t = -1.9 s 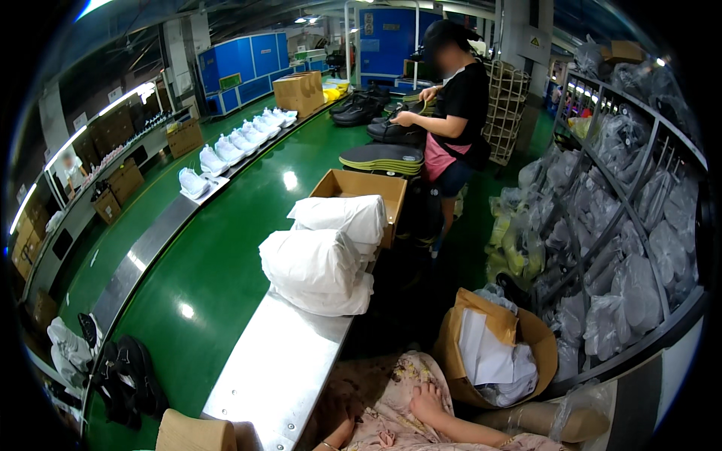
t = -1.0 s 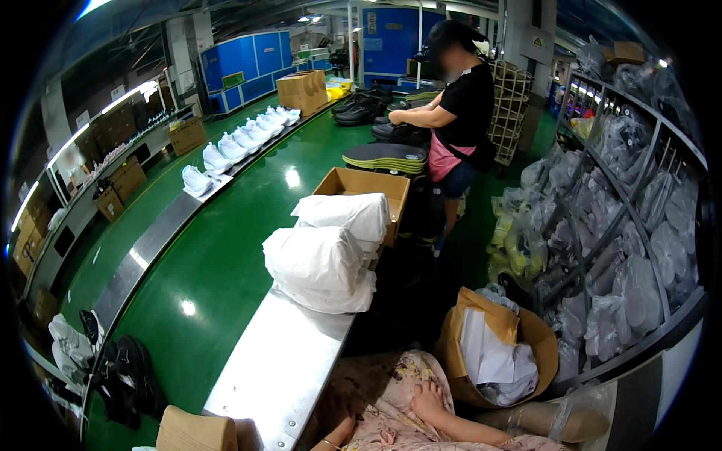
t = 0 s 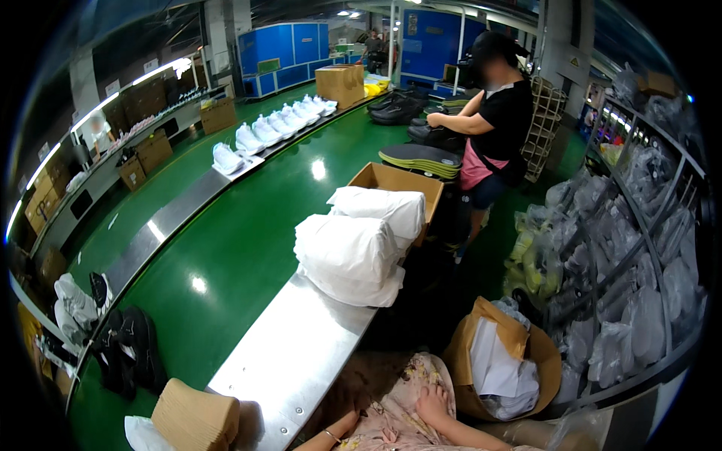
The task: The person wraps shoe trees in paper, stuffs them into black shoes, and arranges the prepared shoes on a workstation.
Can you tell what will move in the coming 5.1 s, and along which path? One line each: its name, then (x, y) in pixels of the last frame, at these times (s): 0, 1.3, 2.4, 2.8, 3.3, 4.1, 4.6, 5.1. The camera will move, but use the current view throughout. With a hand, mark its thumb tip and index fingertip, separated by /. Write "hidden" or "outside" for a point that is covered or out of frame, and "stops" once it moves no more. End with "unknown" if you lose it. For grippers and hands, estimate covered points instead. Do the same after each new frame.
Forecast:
stack of brown cardboard shoe trees: (196, 416) (196, 416) (229, 401) (277, 355) (288, 346) (288, 346) (272, 357) (265, 365)
single brown cardboard shoe tree: hidden hidden hidden hidden hidden (252, 380) (232, 405) (187, 409)
left hand: (360, 401)/(350, 386) (347, 419)/(343, 410) (252, 446)/(224, 439) (259, 368)/(270, 372) (247, 355)/(261, 346) (242, 373)/(253, 365) (221, 400)/(220, 393) (190, 415)/(182, 410)
right hand: (419, 400)/(424, 392) (421, 393)/(424, 386) (251, 407)/(243, 357) (301, 357)/(300, 313) (268, 377)/(258, 345) (265, 380)/(255, 348) (250, 393)/(239, 363) (270, 365)/(272, 323)

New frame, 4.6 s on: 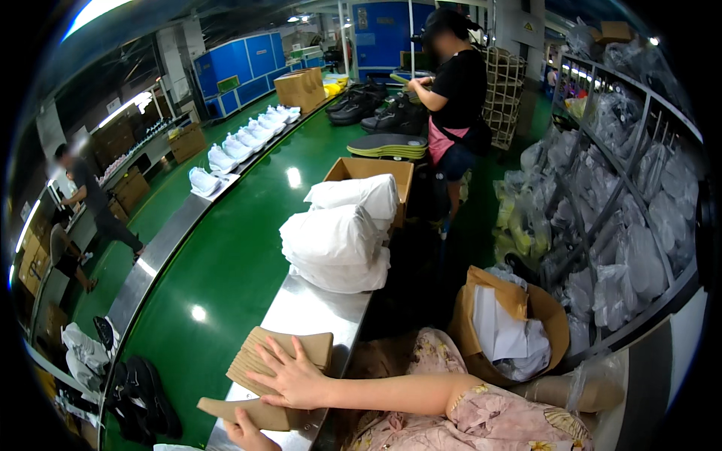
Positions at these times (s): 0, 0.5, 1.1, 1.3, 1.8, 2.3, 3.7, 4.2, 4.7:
stack of brown cardboard shoe trees: (280, 361) (276, 369) (276, 415) (253, 407) stops
single brown cardboard shoe tree: (250, 414) (208, 423) (228, 401) (269, 389) (377, 344) (386, 347) (423, 347) (400, 350) (386, 343)
white wrapping paper sheet: hidden hidden hidden hidden hidden (503, 314) (478, 319) (445, 365) (433, 355)
left hand: (239, 410)/(237, 404) (212, 428)/(204, 426) (238, 420)/(224, 410) (270, 410)/(256, 395) (356, 357)/(362, 347) (357, 346)/(370, 341) (415, 338)/(414, 343) (412, 365)/(399, 352) (404, 361)/(388, 349)
right hand: (265, 398)/(249, 371) (278, 366)/(273, 326) (279, 400)/(271, 376) (319, 347)/(314, 345) (403, 368)/(390, 335) (446, 328)/(442, 326) (454, 370)/(453, 363) (411, 424)/(407, 420) (438, 342)/(437, 344)

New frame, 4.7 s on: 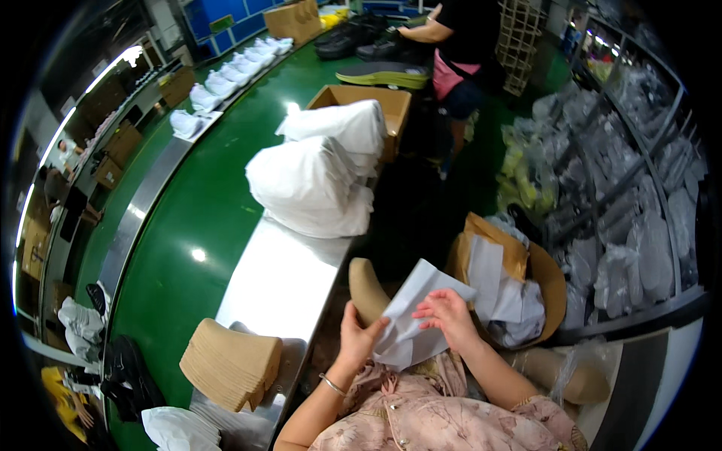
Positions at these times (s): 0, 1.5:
single brown cardboard shoe tree: (370, 295) (350, 273)
white wrapping paper sheet: (420, 316) (392, 308)
left hand: (388, 318)/(372, 302) (361, 303)/(368, 294)
right hand: (426, 301)/(426, 301) (348, 281)/(356, 250)

